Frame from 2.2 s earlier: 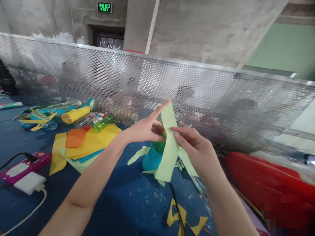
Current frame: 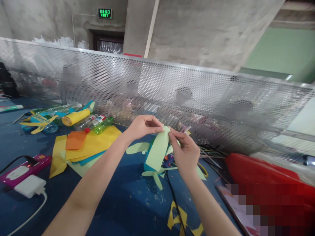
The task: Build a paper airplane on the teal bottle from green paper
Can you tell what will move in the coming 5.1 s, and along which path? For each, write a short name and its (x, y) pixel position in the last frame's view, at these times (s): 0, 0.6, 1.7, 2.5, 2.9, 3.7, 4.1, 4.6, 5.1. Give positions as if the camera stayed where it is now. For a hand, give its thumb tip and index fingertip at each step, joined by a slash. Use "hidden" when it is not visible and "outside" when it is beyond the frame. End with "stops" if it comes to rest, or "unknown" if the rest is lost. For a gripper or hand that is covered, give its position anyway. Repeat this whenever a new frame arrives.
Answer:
teal bottle airplane with green wings: (150, 157) (149, 156) (149, 161) (150, 161) (150, 161) (149, 160) (151, 157) (157, 153) (146, 131)
light green paper strip for propeller: (161, 143) (163, 143) (162, 143) (163, 142) (163, 143) (163, 142) (165, 142) (189, 145) (196, 133)
left hand: (165, 131)/(161, 127) (165, 133)/(164, 128) (165, 129)/(162, 129) (166, 129)/(162, 129) (166, 129)/(163, 129) (166, 128)/(161, 129) (164, 130)/(163, 128) (167, 142)/(168, 118) (140, 116)/(138, 108)
right hand: (170, 135)/(168, 132) (173, 135)/(172, 130) (173, 135)/(172, 132) (174, 134)/(173, 133) (174, 134)/(173, 134) (173, 135)/(171, 131) (172, 136)/(172, 129) (188, 138)/(184, 127) (192, 136)/(191, 140)

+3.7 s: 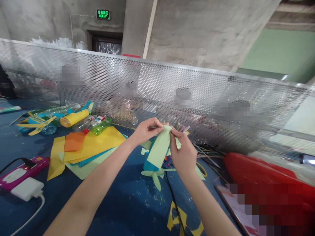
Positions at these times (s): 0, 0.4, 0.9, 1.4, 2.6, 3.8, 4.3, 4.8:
teal bottle airplane with green wings: (148, 161) (150, 158) (156, 154) (145, 131) (134, 140) (136, 138) stops
light green paper strip for propeller: (162, 142) (164, 143) (187, 146) (194, 134) (142, 176) (146, 182) (150, 181) (150, 182)
curved light green paper offcut: (185, 159) (185, 159) (185, 159) (185, 159) (185, 159) (180, 146) stops
left hand: (165, 129)/(160, 130) (163, 131)/(162, 128) (166, 142)/(167, 119) (139, 117)/(137, 109) (142, 139)/(138, 137) (155, 172)/(153, 174) stops
right hand: (172, 136)/(170, 132) (171, 137)/(171, 129) (186, 139)/(183, 128) (191, 136)/(190, 140) (147, 166)/(148, 164) (189, 159)/(184, 154) (181, 163)/(183, 167) (180, 163)/(183, 168)

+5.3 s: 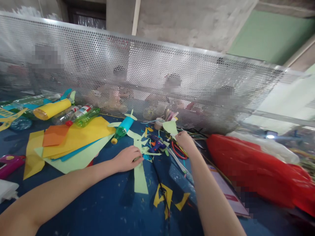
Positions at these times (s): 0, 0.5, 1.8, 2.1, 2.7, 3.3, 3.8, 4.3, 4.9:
curved light green paper offcut: (171, 128) (176, 141) stops
white marker pen: hidden (141, 143) (155, 154) (154, 155) (150, 157) (149, 158) (148, 159) (151, 159) (152, 157)
left hand: (144, 159)/(142, 160) (139, 150)/(140, 146) (142, 159)/(141, 149) (137, 177)/(142, 152) stops
right hand: (174, 134)/(176, 133) (143, 135)/(144, 140) (148, 147)/(152, 154) (147, 147)/(152, 155) (145, 152)/(150, 157) (141, 151)/(147, 158) (140, 155)/(146, 160) (145, 155)/(151, 160) (147, 153)/(152, 158)

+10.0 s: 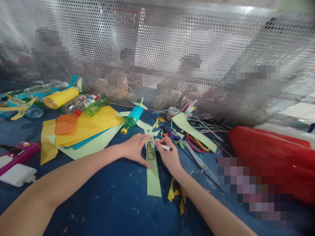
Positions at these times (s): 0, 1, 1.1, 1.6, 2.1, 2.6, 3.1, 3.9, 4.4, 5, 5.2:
light green paper strip for propeller: (153, 163) (152, 164) (152, 164) (153, 164) (152, 161) (153, 163) (153, 163) (166, 138) (152, 153) (150, 169) (150, 170)
white marker pen: (164, 147) (167, 147) (167, 147) (166, 148) (168, 149) (173, 148) (174, 148) (182, 148) (180, 145) (173, 143) (172, 145)
left hand: (150, 169)/(154, 137) (150, 169)/(154, 138) (150, 169)/(153, 138) (150, 169)/(154, 139) (147, 150)/(151, 137) (144, 143)/(153, 144) (144, 145)/(154, 141) (151, 138)/(148, 138) (158, 154)/(148, 159) (149, 162)/(150, 147) (147, 166)/(149, 146)
right hand: (156, 140)/(161, 146) (163, 143)/(168, 148) (162, 143)/(169, 148) (160, 140)/(165, 148) (163, 142)/(168, 149) (168, 140)/(175, 150) (169, 140)/(176, 149) (172, 138)/(170, 142) (169, 138)/(170, 140) (169, 138)/(163, 136) (169, 141)/(166, 143)

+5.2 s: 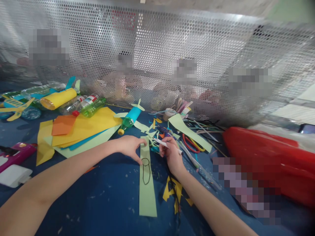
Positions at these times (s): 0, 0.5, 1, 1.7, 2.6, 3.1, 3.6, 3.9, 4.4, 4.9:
white marker pen: (167, 146) (161, 153) (158, 154) (159, 151) (162, 153) (169, 147) (164, 145) (159, 145) (154, 144) (147, 149)
left hand: (143, 166)/(146, 146) (143, 166)/(146, 144) (143, 167)/(146, 144) (142, 165)/(146, 143) (143, 166)/(146, 143) (144, 162)/(146, 142) (140, 137)/(144, 134) (141, 140)/(145, 134) (140, 143)/(146, 134) (132, 121)/(139, 129)
right hand: (164, 141)/(162, 143) (154, 145)/(160, 151) (151, 148)/(158, 153) (151, 145)/(157, 150) (158, 149)/(163, 152) (166, 139)/(170, 148) (160, 141)/(161, 143) (157, 143)/(160, 146) (152, 145)/(152, 143) (148, 151)/(144, 146)

